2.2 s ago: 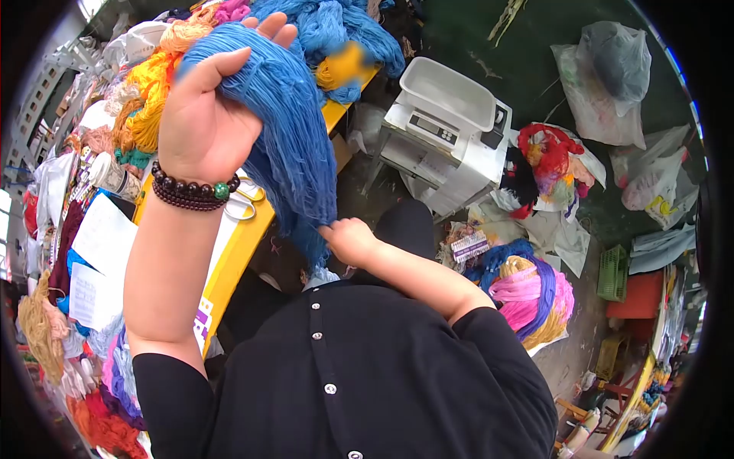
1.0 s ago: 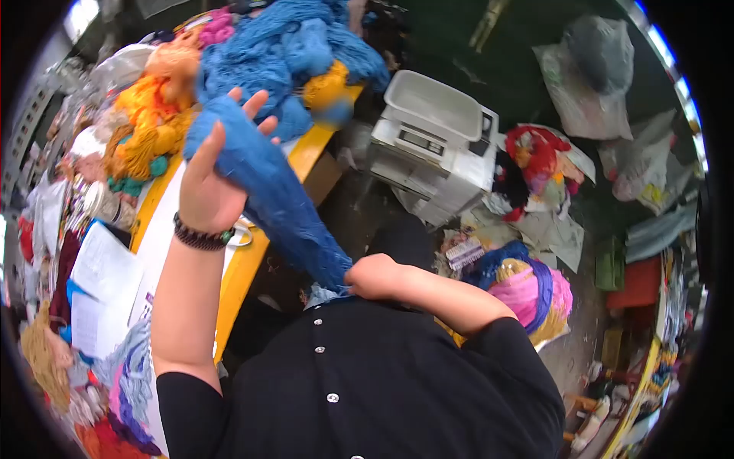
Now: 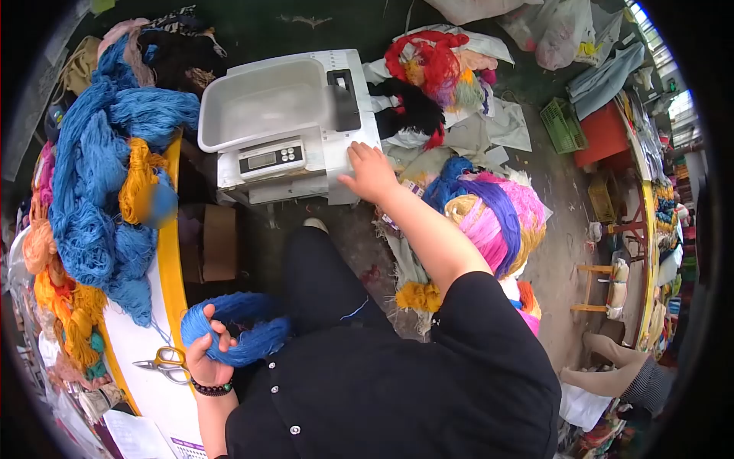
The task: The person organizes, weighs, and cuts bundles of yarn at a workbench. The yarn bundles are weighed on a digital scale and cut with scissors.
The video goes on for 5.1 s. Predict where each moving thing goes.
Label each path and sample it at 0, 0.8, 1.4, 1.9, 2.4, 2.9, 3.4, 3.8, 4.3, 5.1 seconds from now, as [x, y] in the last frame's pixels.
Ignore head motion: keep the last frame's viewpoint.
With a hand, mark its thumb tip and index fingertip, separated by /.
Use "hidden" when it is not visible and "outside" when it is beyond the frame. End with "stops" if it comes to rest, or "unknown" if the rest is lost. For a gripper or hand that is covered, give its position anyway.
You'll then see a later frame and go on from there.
large blue yarn hank: [229, 328] [236, 327] [239, 319] [223, 328] [194, 364] [185, 390] [181, 400] [187, 405] [190, 403] [201, 392]
left hand: [206, 337]/[208, 306] [205, 335]/[206, 305] [210, 330]/[210, 302] [173, 353]/[171, 317] [184, 372]/[178, 325] [181, 392]/[175, 369] [184, 412]/[189, 408] [188, 418]/[191, 410] [190, 415]/[196, 408] [197, 397]/[196, 382]
right hand: [342, 176]/[352, 146] [359, 184]/[356, 167] [348, 149]/[348, 128] [353, 159]/[352, 149] [223, 350]/[210, 325] [194, 386]/[191, 378] [198, 395]/[188, 385] [202, 401]/[197, 393] [207, 404]/[206, 392] [210, 392]/[216, 382]

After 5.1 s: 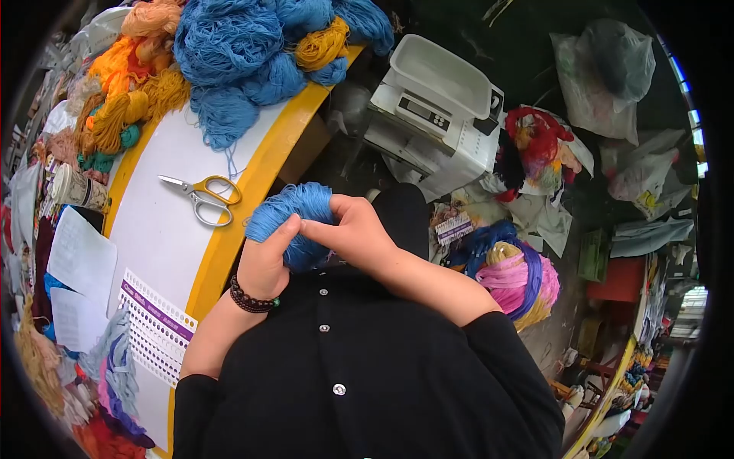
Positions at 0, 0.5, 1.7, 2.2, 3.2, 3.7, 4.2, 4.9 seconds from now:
large blue yarn hank: [292, 218] [298, 224] [319, 214] [308, 227] [343, 220] hidden hidden [328, 201]
small blue yarn bundle: hidden hidden hidden [532, 229] [572, 230] hidden hidden [444, 77]
left hand: [294, 216]/[306, 201] [292, 216]/[305, 204] [111, 163]/[109, 178] [108, 167]/[103, 183] [286, 165]/[304, 154] unknown
right hand: [304, 225]/[308, 224] [307, 225]/[304, 225] [564, 205]/[563, 213] [630, 230]/[623, 236] [667, 199]/[664, 193] unknown

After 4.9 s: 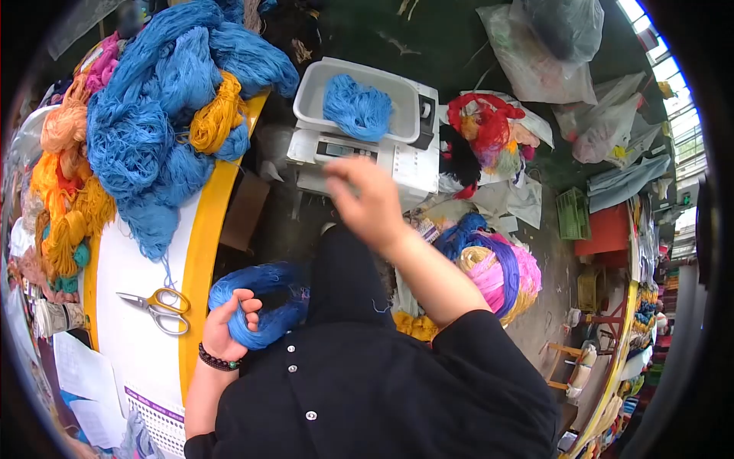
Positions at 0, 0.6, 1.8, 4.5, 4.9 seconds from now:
large blue yarn hank: [258, 304] [263, 322] [246, 318] [252, 310] [255, 299]
left hand: [230, 296]/[244, 294] [245, 314]/[255, 311] [263, 319]/[266, 291] [238, 303]/[242, 307] [233, 308]/[248, 289]
right hand: [337, 188]/[335, 171] outside [268, 306]/[266, 309] [375, 4]/[372, 4] [364, 132]/[363, 122]

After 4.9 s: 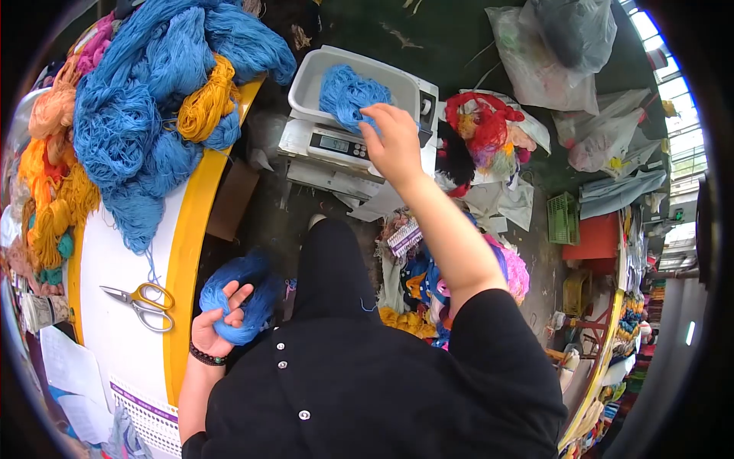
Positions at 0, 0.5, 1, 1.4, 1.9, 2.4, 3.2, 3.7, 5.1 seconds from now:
large blue yarn hank: [241, 298] [242, 301] [264, 311] [266, 297] [266, 296] [248, 312] [215, 340] [201, 344] [228, 391]
small blue yarn bundle: [352, 95] [352, 95] [352, 95] [352, 95] [352, 95] [352, 95] [455, 72] [266, 336] [268, 368]
small white label sticker: hidden hidden hidden hidden [395, 156] [375, 116] [286, 219] [209, 332] [286, 412]
left hand: [218, 308]/[234, 287] [261, 303]/[259, 273] [252, 302]/[262, 297] [250, 292]/[259, 290] [252, 287]/[260, 287] unknown
right hand: [363, 127]/[363, 117] [258, 302]/[259, 305] [341, 222]/[340, 219] [398, 172]/[397, 166] [398, 168]/[398, 169] [375, 150]/[381, 124] unknown

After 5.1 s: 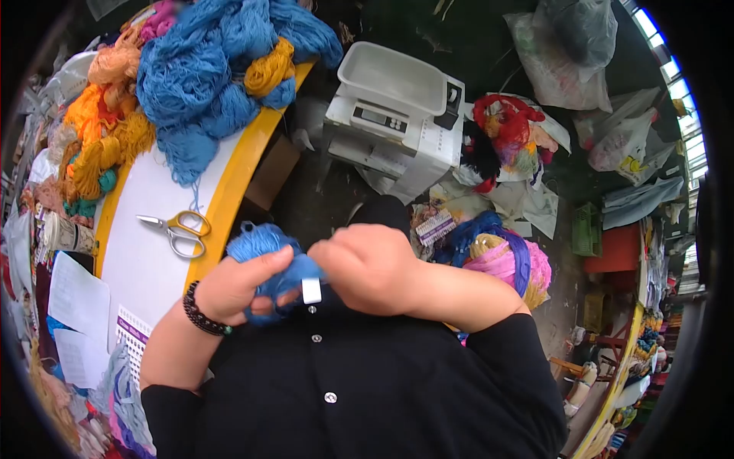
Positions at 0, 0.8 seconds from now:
large blue yarn hank: [259, 248] [315, 259]
small blue yarn bundle: [296, 275] [251, 262]
small white label sticker: [311, 290] [307, 238]
left hand: [290, 249]/[295, 275] [297, 244]/[301, 240]
right hand: [328, 270]/[316, 259] [310, 247]/[305, 230]

